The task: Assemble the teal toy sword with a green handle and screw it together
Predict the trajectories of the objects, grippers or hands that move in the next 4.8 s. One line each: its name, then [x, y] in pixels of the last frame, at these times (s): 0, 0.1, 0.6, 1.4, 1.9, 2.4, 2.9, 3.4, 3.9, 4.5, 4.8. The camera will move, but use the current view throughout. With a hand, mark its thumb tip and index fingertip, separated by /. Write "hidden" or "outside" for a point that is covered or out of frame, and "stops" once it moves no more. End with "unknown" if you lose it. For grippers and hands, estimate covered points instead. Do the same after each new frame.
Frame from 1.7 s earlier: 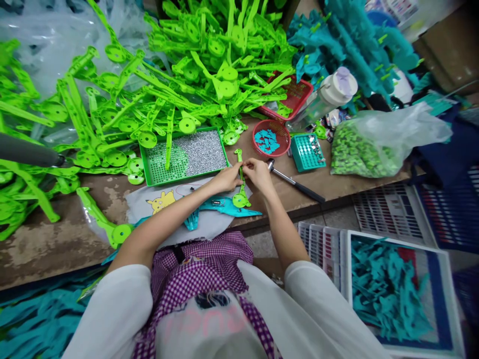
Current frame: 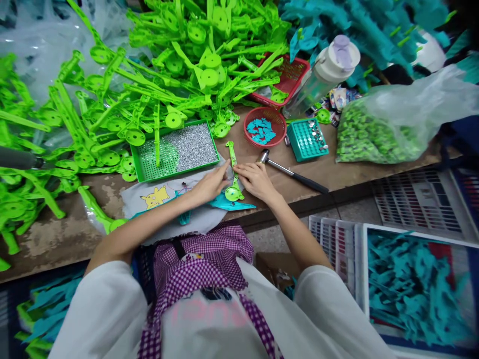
teal curved toy shell: [184, 212] [184, 212] [180, 207] [180, 210] [180, 209] [178, 208] [179, 205] [178, 210] [178, 205] stops
left hand: [226, 182]/[232, 165] [216, 189]/[226, 179] [213, 211]/[224, 202] [228, 214]/[234, 202] [217, 207]/[226, 194] [210, 206]/[221, 194] [213, 205]/[220, 202] [224, 208]/[238, 210] [207, 204]/[217, 196] [209, 207]/[221, 202] [209, 207]/[218, 203]
right hand: [238, 175]/[229, 170] [237, 175]/[230, 170] [233, 172]/[231, 172] [234, 175]/[234, 175] [231, 175]/[235, 176] [234, 176]/[235, 175] [235, 176]/[232, 175] [232, 178]/[233, 176] [232, 180]/[231, 176] [230, 185]/[231, 176] [230, 184]/[231, 176]

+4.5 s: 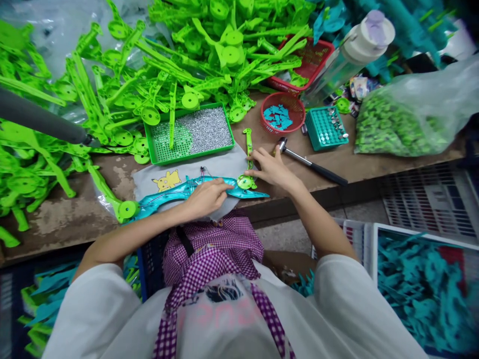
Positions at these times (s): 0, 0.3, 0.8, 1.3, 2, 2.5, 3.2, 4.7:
teal curved toy shell: [192, 187] [192, 188] [192, 186] [194, 194] [195, 187] [192, 190] [190, 191] [180, 188]
left hand: [223, 192]/[234, 188] [222, 192]/[231, 189] [221, 190]/[229, 188] [218, 179]/[221, 185] [203, 191]/[225, 186] [151, 204]/[147, 198] [158, 209]/[161, 202] [169, 178]/[170, 174]
right hand: [244, 171]/[245, 163] [244, 170]/[245, 162] [232, 188]/[227, 189] [230, 186]/[228, 189] [257, 179]/[252, 175] [257, 156]/[251, 152] [188, 103]/[183, 103] [257, 118]/[250, 122]

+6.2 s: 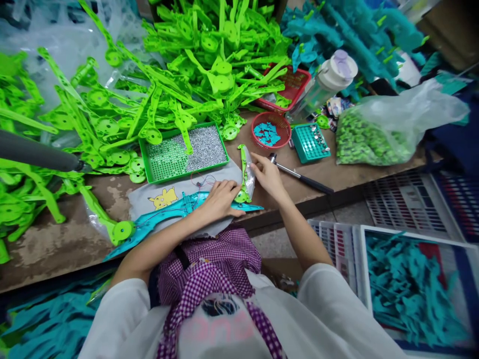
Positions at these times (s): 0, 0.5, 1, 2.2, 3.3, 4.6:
teal curved toy shell: [190, 203] [191, 204] [188, 207] [185, 214] [187, 210] [188, 209]
green plastic arm with round hub: [245, 175] [233, 170] stops
clear plastic blade piece: [250, 173] [248, 172] [236, 172] stops
left hand: [243, 212]/[243, 188] [244, 212]/[243, 189] [240, 217]/[242, 193] [193, 200]/[200, 196] [187, 197]/[188, 198] [190, 204]/[193, 205]
right hand: [251, 163]/[248, 154] [247, 160]/[241, 160] [249, 161]/[244, 159] [188, 186]/[189, 178] [188, 203]/[186, 198] [191, 190]/[183, 191]

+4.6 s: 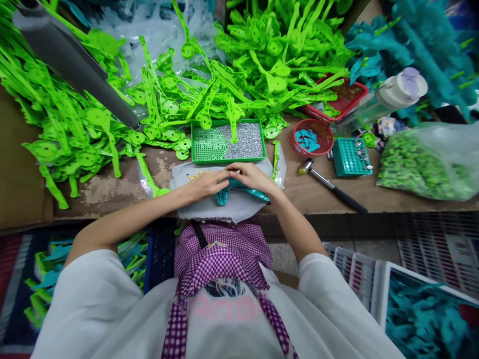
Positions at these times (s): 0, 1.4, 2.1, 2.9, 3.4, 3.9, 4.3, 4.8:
left hand: [224, 185]/[225, 188] [223, 178]/[230, 180] [222, 186]/[237, 188] [226, 182]/[231, 182] [228, 182]/[231, 180] [229, 184]/[230, 184] [230, 187]/[232, 186] [232, 191]/[237, 189]
right hand: [227, 174]/[220, 173] [230, 178]/[226, 174] [225, 171]/[221, 171] [230, 180]/[225, 176] [229, 177]/[225, 175] [229, 169]/[229, 169] [229, 175]/[225, 174] [227, 174]/[226, 176]

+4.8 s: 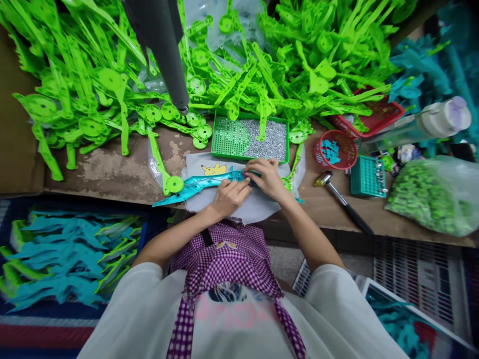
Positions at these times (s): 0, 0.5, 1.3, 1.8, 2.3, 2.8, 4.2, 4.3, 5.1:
left hand: [247, 190]/[251, 189] [248, 187]/[251, 187] [249, 187]/[249, 188] [247, 188]/[246, 189] [242, 178]/[239, 178] [242, 178]/[235, 171] [241, 202]/[245, 179] [240, 203]/[246, 177] [242, 197]/[247, 178]
right hand: [246, 171]/[243, 173] [245, 169]/[242, 173] [244, 171]/[239, 176] [246, 173]/[242, 174] [245, 173]/[242, 176] [244, 178]/[241, 176] [257, 166]/[251, 165] [280, 162]/[271, 160] [266, 183]/[264, 181]

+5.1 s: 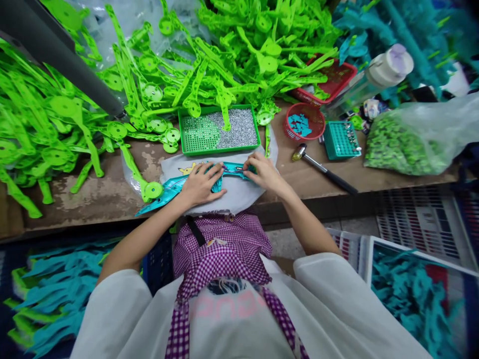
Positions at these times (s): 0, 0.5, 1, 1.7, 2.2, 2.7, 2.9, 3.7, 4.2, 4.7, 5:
right hand: [244, 171]/[243, 170] [242, 174]/[240, 172] [245, 171]/[243, 173] [256, 181]/[240, 174] [255, 180]/[242, 176] [252, 181]/[239, 175] [253, 181]/[239, 175] [255, 177]/[245, 171] [263, 157]/[255, 152] [273, 177]/[269, 171] [284, 161]/[279, 157]

